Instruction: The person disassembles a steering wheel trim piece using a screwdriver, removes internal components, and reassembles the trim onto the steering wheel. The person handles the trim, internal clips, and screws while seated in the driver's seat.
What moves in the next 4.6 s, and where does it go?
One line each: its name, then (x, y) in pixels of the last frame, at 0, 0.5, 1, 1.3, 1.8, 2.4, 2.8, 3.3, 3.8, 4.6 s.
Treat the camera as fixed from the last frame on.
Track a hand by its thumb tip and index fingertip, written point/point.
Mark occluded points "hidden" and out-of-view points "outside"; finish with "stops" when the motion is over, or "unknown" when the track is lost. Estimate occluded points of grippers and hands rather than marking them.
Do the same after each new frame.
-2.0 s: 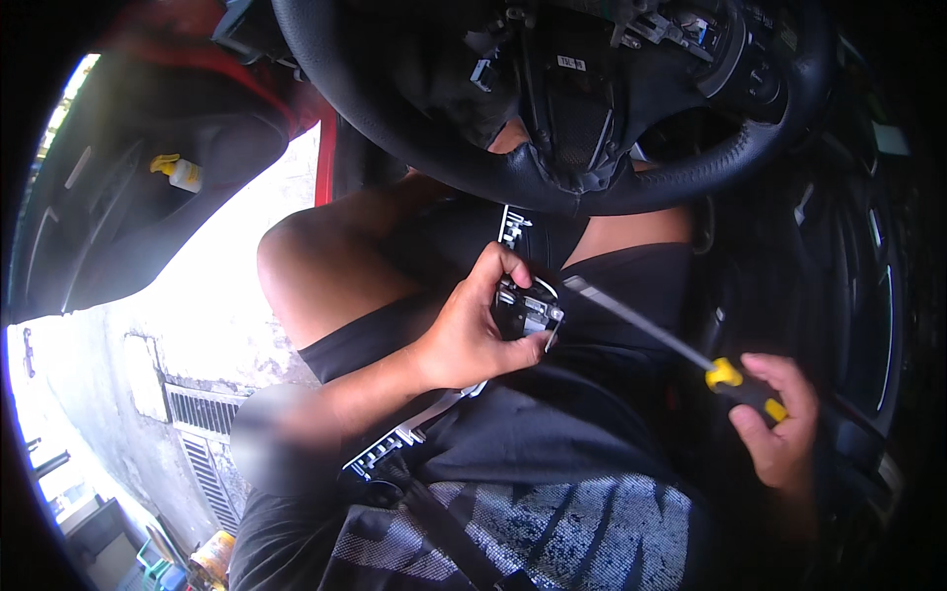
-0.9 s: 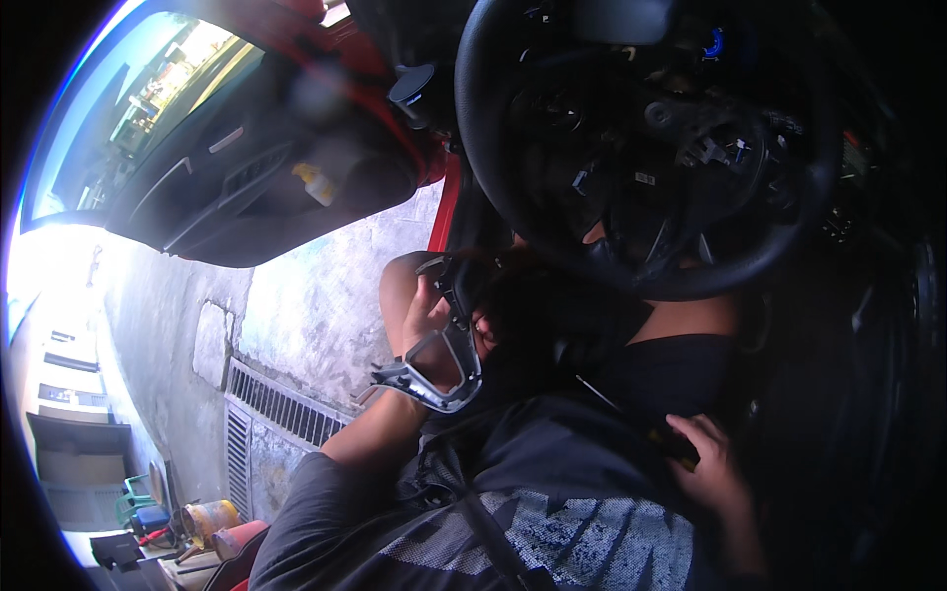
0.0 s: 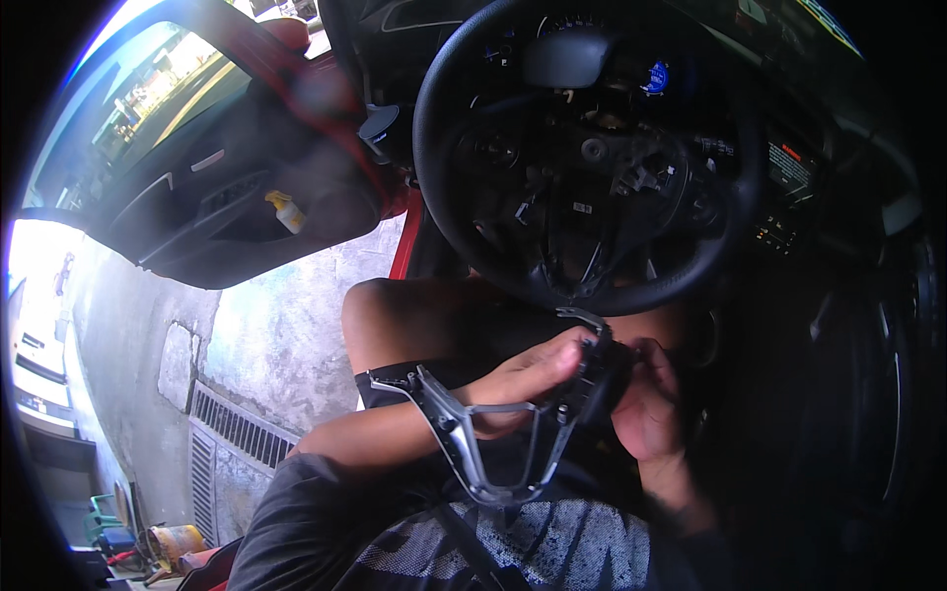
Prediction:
silver V-shaped steering wheel trim with black switch: (503, 421) (694, 370) (567, 416) (539, 387) (582, 291) (579, 288) (592, 295) (578, 288) (583, 280) (588, 282)
left hand: (562, 336)/(610, 346) (501, 416)/(515, 407) (570, 475)/(570, 344) (548, 426)/(561, 338) (553, 336)/(569, 269) (552, 295)/(568, 265) (548, 290)/(550, 287) (529, 306)/(524, 271) (521, 292)/(511, 246) (525, 283)/(516, 238)
right hand: (639, 368)/(631, 337) (865, 362)/(861, 315) (586, 535)/(551, 544) (472, 503)/(418, 496) (571, 367)/(591, 315) (568, 354)/(590, 324) (579, 360)/(602, 341) (561, 348)/(583, 331) (566, 337)/(584, 322) (573, 341)/(588, 326)

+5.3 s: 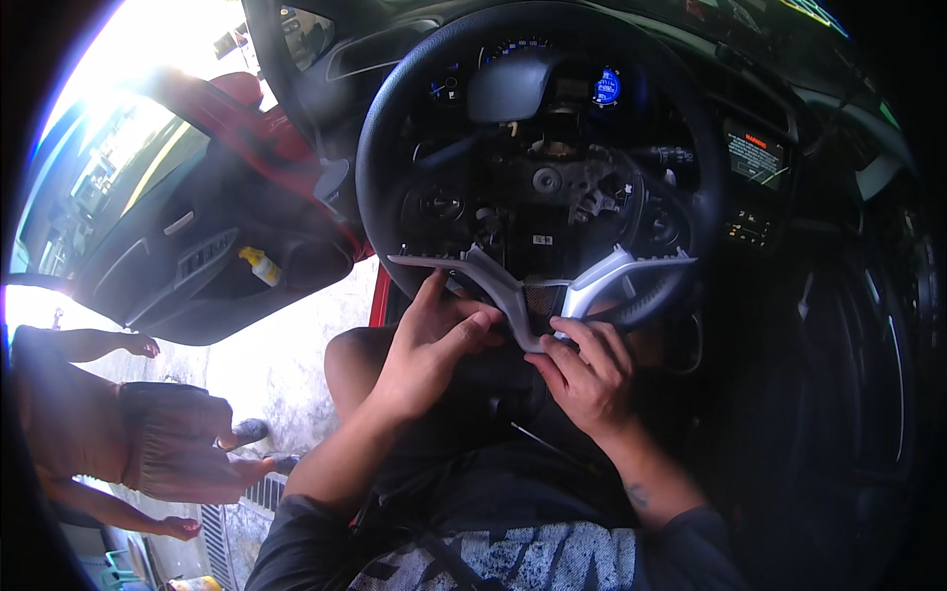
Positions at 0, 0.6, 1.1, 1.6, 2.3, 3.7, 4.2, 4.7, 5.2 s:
silver V-shaped steering wheel trim with black switch: (545, 298) (554, 287) (547, 289) (548, 288) (544, 288) (545, 276) (543, 275) (518, 310) hidden
left hand: (480, 315)/(452, 264) (482, 309)/(456, 262) (474, 318)/(447, 262) (403, 273)/(389, 251) (401, 258)/(399, 249) (403, 255)/(389, 239) (405, 248)/(377, 212) (422, 279)/(430, 266) unknown
right hand: (539, 356)/(550, 340) (553, 345)/(564, 331) (541, 350)/(556, 336) (541, 346)/(543, 322) (530, 348)/(540, 327) (484, 283)/(512, 273) (481, 291)/(502, 244) (584, 391)/(589, 375) (577, 402)/(577, 397)

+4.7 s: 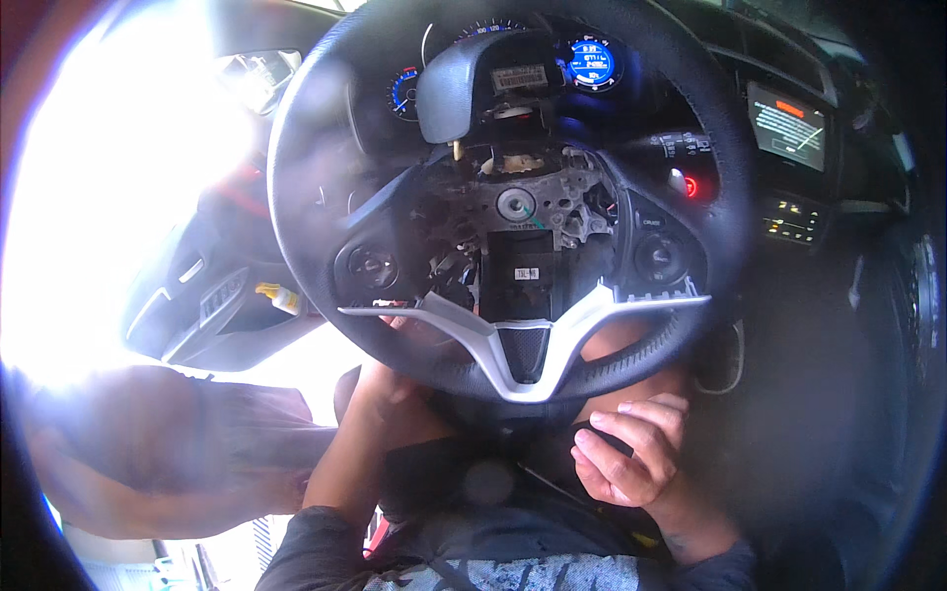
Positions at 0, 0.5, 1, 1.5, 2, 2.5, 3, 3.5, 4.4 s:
silver V-shaped steering wheel trim with black switch: (522, 341) hidden hidden hidden hidden hidden hidden hidden (531, 358)
right hand: (578, 451)/(577, 440) (577, 453)/(574, 453) (579, 457)/(571, 454) (581, 453)/(571, 450) (582, 456)/(571, 452) (580, 458)/(569, 454) (580, 455)/(570, 452) (580, 451)/(579, 442) (493, 415)/(484, 370)

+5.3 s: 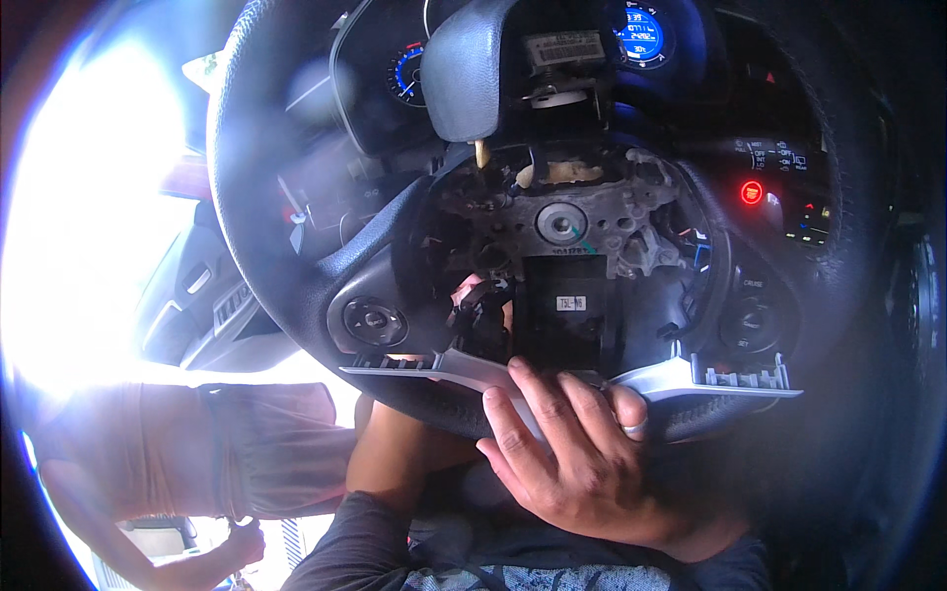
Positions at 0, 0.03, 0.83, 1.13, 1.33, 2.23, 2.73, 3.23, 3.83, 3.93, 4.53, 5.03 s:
silver V-shaped steering wheel trim with black switch: (568, 392) (568, 391) (567, 392) (570, 390) (568, 387) (588, 368) (584, 365) (587, 373) (579, 366) (583, 371) (574, 361) (572, 356)
right hand: (504, 446)/(496, 393) (504, 445)/(496, 393) (522, 422)/(498, 394) (519, 420)/(498, 390) (518, 420)/(497, 389) (630, 471)/(639, 456) (587, 444)/(581, 429) (629, 447)/(649, 437) (596, 436)/(631, 412) (596, 437)/(631, 413) (594, 425)/(628, 406) (587, 429)/(623, 399)

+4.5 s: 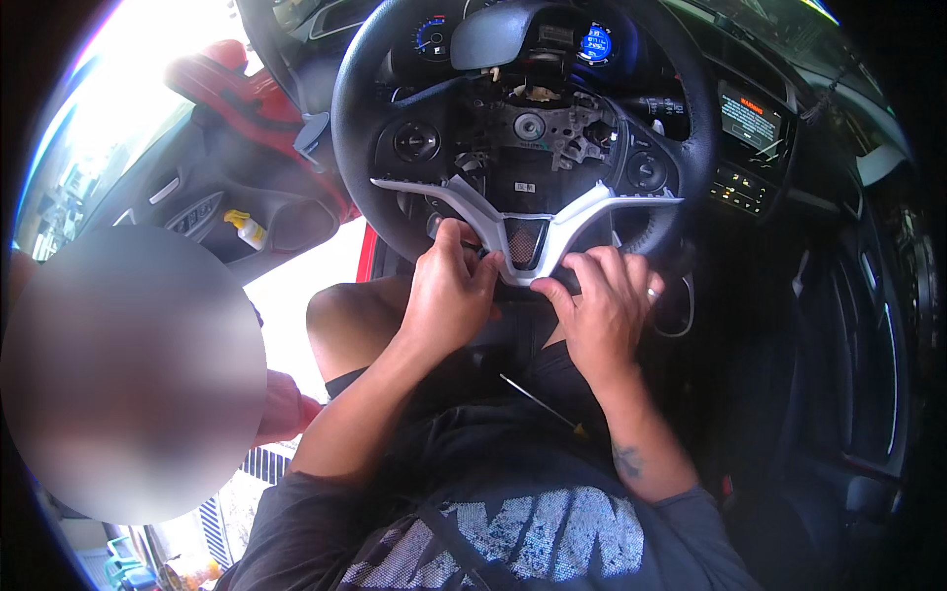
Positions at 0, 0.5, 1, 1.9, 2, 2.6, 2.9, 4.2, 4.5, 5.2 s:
left hand: (497, 256)/(475, 245) (500, 258)/(472, 250) (498, 261)/(475, 252) (491, 269)/(475, 265) (491, 268)/(475, 266) (491, 273)/(473, 268) (489, 274)/(473, 267) (479, 276)/(454, 253) (491, 282)/(467, 257) (495, 281)/(479, 251)
right hand: (541, 283)/(568, 265) (534, 293)/(563, 262) (656, 222)/(680, 198) (652, 233)/(666, 209) (651, 232)/(666, 207) (655, 234)/(675, 216) (657, 232)/(677, 216) (648, 216)/(666, 209) (651, 214)/(698, 197) (626, 229)/(656, 201)

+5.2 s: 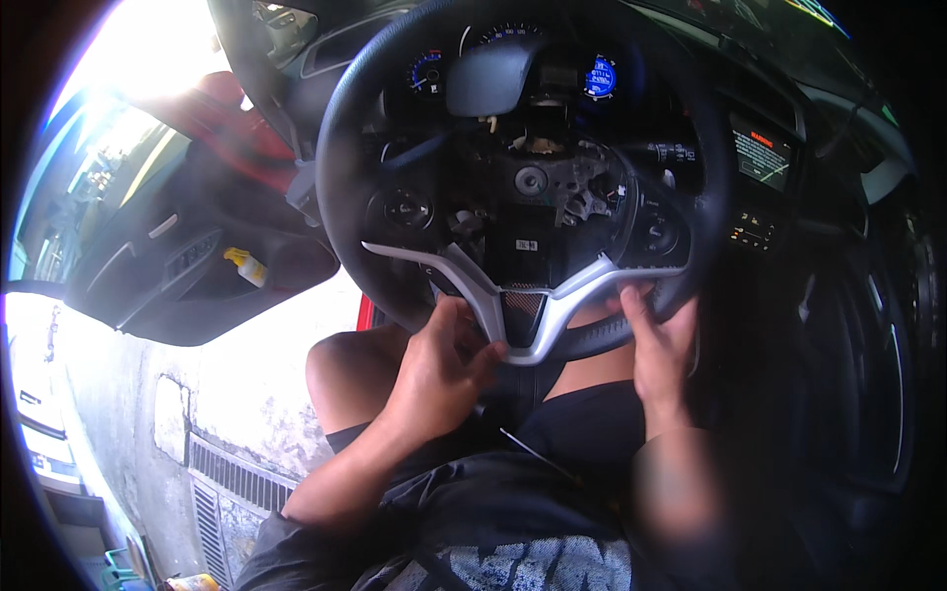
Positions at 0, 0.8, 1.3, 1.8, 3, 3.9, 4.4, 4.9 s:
silver V-shaped steering wheel trim with black switch: (524, 306) (513, 310) (524, 307) (531, 304) (522, 297) (569, 309) (574, 317) (560, 323)
left hand: (494, 348)/(478, 316) (491, 354)/(462, 328) (511, 367)/(480, 319) (512, 360)/(476, 319) (391, 239)/(368, 210) (430, 255)/(415, 214) (440, 253)/(414, 217) (427, 271)/(378, 230)
right hand: (631, 291)/(662, 256) (567, 395)/(606, 375) (525, 368)/(536, 322) (534, 363)/(535, 322) (440, 262)/(461, 231) (466, 261)/(481, 240) (471, 263)/(494, 234) (583, 387)/(608, 383)

